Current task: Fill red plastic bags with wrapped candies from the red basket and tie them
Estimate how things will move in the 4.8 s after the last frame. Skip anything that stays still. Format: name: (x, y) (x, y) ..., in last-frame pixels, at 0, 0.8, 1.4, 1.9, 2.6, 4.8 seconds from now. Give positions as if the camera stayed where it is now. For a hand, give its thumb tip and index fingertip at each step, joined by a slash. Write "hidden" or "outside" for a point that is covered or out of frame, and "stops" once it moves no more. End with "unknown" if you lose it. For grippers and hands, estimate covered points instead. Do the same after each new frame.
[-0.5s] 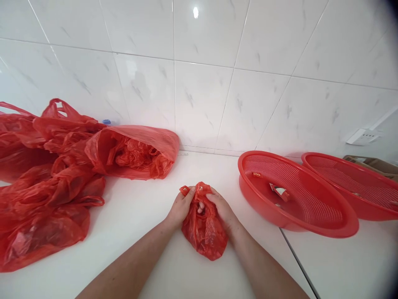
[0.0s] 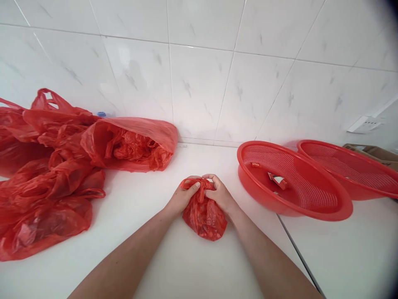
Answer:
small red plastic bag of candies: (205, 213) (206, 214) (211, 202) (215, 204) (156, 192) (107, 190)
left hand: (200, 183)/(203, 179) (202, 187)/(207, 187) (196, 191)/(203, 197) (218, 213)/(215, 189) (152, 189)/(150, 197) unknown
right hand: (204, 191)/(203, 179) (210, 188)/(205, 181) (222, 181)/(219, 176) stops

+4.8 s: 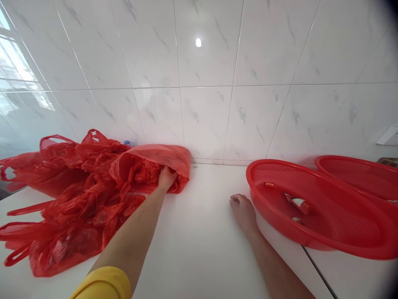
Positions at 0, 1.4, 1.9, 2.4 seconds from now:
bunch of filled red plastic bags: (70, 226) (70, 226) (70, 226) (77, 228)
right hand: (233, 200)/(230, 199) (239, 195)/(231, 193) (229, 203)/(228, 195) (225, 206)/(226, 201)

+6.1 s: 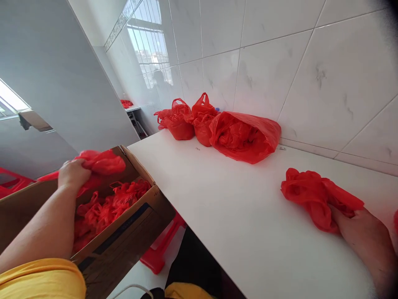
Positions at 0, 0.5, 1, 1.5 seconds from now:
bunch of filled red plastic bags: (98, 164) (113, 207) hidden hidden
empty red plastic bag: (316, 196) (316, 196) (314, 194) (332, 200)
right hand: (326, 204)/(330, 204) (324, 205)/(329, 206) (329, 203)/(330, 201) (353, 200)/(350, 200)

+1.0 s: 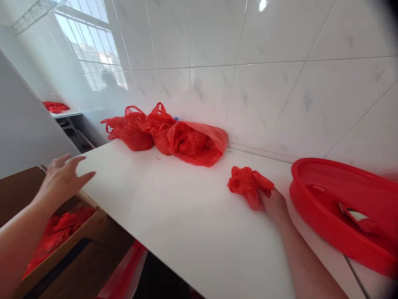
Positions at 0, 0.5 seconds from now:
left hand: (96, 170)/(88, 158) (252, 185)/(256, 171)
right hand: (258, 190)/(259, 188) (268, 184)/(268, 185)

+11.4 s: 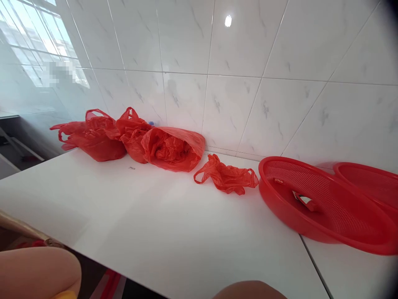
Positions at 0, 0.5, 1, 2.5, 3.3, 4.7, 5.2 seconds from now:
empty red plastic bag: (227, 176) (227, 176) (227, 176) (226, 180) (224, 174) (220, 184) (219, 186)

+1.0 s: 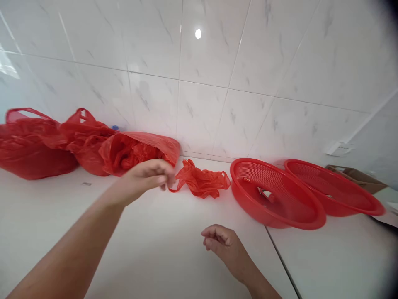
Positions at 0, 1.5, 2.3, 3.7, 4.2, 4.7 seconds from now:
empty red plastic bag: (202, 180) (203, 186) (200, 180) (197, 191) (196, 193) (198, 191)
left hand: (169, 174)/(169, 170) (189, 195)/(188, 181) (169, 178)/(167, 178) (205, 214)/(211, 218) (194, 196)/(192, 186) (189, 199)/(185, 186)
right hand: (208, 239)/(203, 238) (204, 202)/(207, 208) (215, 193)/(219, 184) unknown

